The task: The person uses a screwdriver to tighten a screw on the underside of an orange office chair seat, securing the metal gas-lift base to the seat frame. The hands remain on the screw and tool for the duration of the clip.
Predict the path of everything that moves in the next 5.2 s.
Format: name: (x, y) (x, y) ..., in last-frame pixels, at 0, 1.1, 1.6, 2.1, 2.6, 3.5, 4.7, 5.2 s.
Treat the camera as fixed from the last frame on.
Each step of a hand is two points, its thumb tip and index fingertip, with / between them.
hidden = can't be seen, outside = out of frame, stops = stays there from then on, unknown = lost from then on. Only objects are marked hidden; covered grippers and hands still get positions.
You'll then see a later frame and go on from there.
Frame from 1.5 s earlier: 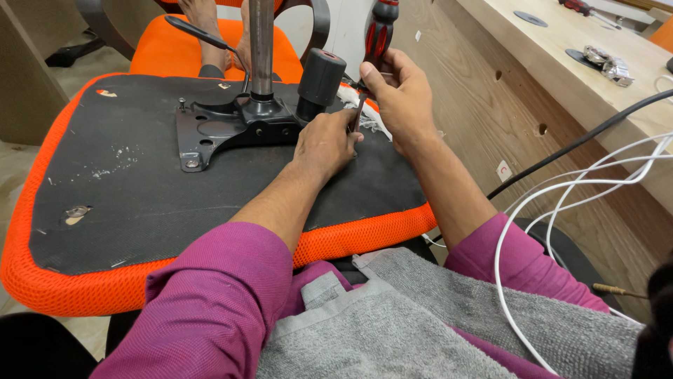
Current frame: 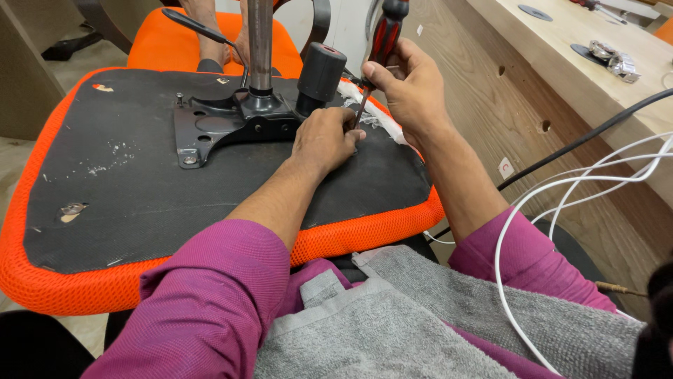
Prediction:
right hand: (367, 67)/(371, 49) (358, 76)/(363, 59) (363, 67)/(375, 56) (367, 63)/(376, 51) (378, 67)/(383, 38) (366, 64)/(370, 56) (371, 65)/(372, 45) (381, 66)/(380, 47)

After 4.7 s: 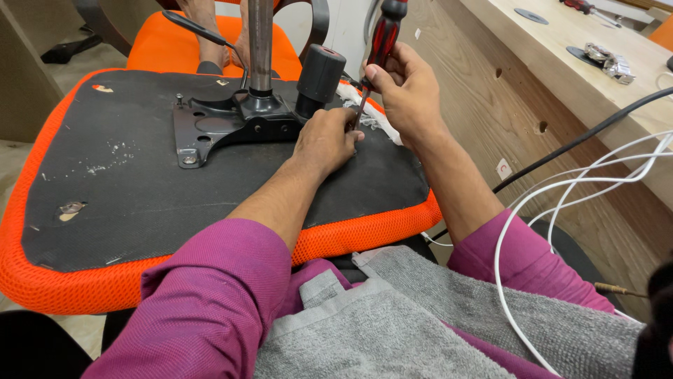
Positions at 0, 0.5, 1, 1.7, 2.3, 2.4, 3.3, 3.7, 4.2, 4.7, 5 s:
right hand: (371, 67)/(372, 47) (381, 68)/(380, 49) (363, 67)/(370, 55) (365, 63)/(371, 63) (363, 69)/(368, 60) (364, 69)/(369, 61) (364, 69)/(369, 65) (366, 69)/(371, 66) (361, 71)/(363, 56) (360, 73)/(361, 63) (355, 72)/(359, 57)

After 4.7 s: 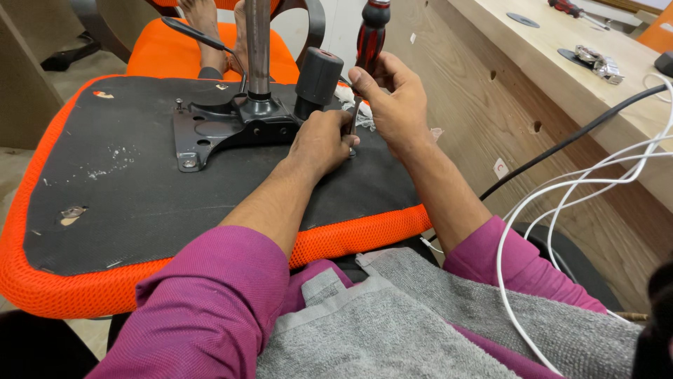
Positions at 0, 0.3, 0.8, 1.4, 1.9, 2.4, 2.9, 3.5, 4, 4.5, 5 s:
right hand: (353, 73)/(354, 63) (348, 72)/(352, 57) (356, 66)/(355, 54) (360, 74)/(361, 58) (358, 82)/(363, 58) (352, 84)/(364, 64) (349, 84)/(361, 68) (354, 82)/(361, 76) (355, 81)/(362, 77) (353, 82)/(361, 83) (364, 82)/(370, 65)

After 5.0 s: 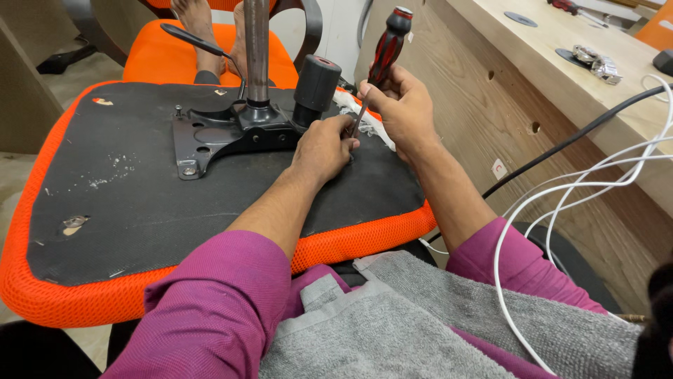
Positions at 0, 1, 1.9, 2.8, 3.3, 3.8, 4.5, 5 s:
right hand: (364, 86)/(370, 69) (363, 91)/(369, 73) (363, 89)/(361, 67) (357, 85)/(365, 80) (351, 85)/(363, 75) (355, 87)/(361, 70) (348, 91)/(357, 73) (360, 91)/(358, 70)

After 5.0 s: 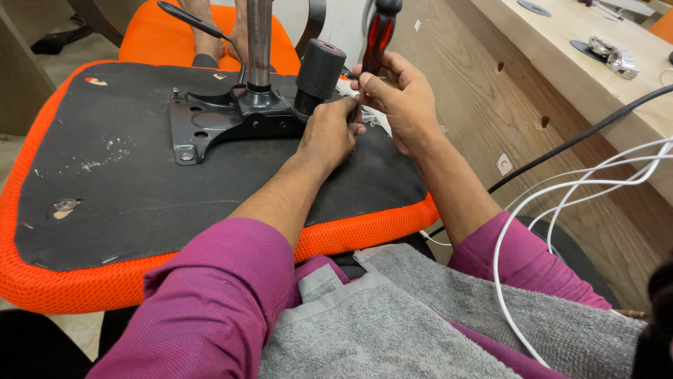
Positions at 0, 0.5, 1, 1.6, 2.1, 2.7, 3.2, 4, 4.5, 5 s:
left hand: (355, 124)/(357, 111) (364, 127)/(355, 123) (365, 126)/(355, 123) (362, 126)/(354, 122) (365, 124)/(356, 117) (366, 125)/(355, 120) (364, 129)/(355, 122) (357, 132)/(353, 124) (359, 132)/(354, 126) (363, 124)/(358, 115)

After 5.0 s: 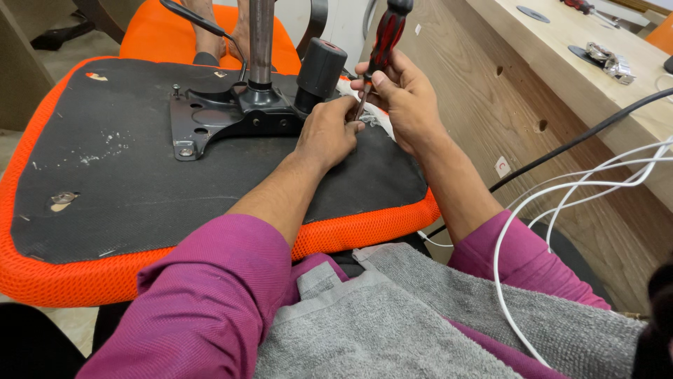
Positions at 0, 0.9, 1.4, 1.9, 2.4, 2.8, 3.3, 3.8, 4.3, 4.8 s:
left hand: (362, 125)/(357, 116) (353, 126)/(354, 121) (357, 122)/(357, 123) (366, 130)/(349, 127) (356, 114)/(361, 113) (368, 112)/(369, 103) (364, 114)/(352, 108) (365, 106)/(361, 98) (367, 116)/(357, 110) (360, 105)/(369, 96)
right hand: (375, 72)/(367, 55) (362, 71)/(363, 56) (374, 75)/(368, 50) (363, 74)/(372, 54) (362, 71)/(375, 52) (376, 71)/(374, 50) (370, 74)/(367, 52) (359, 75)/(378, 83) (360, 80)/(365, 76) (372, 78)/(366, 60)

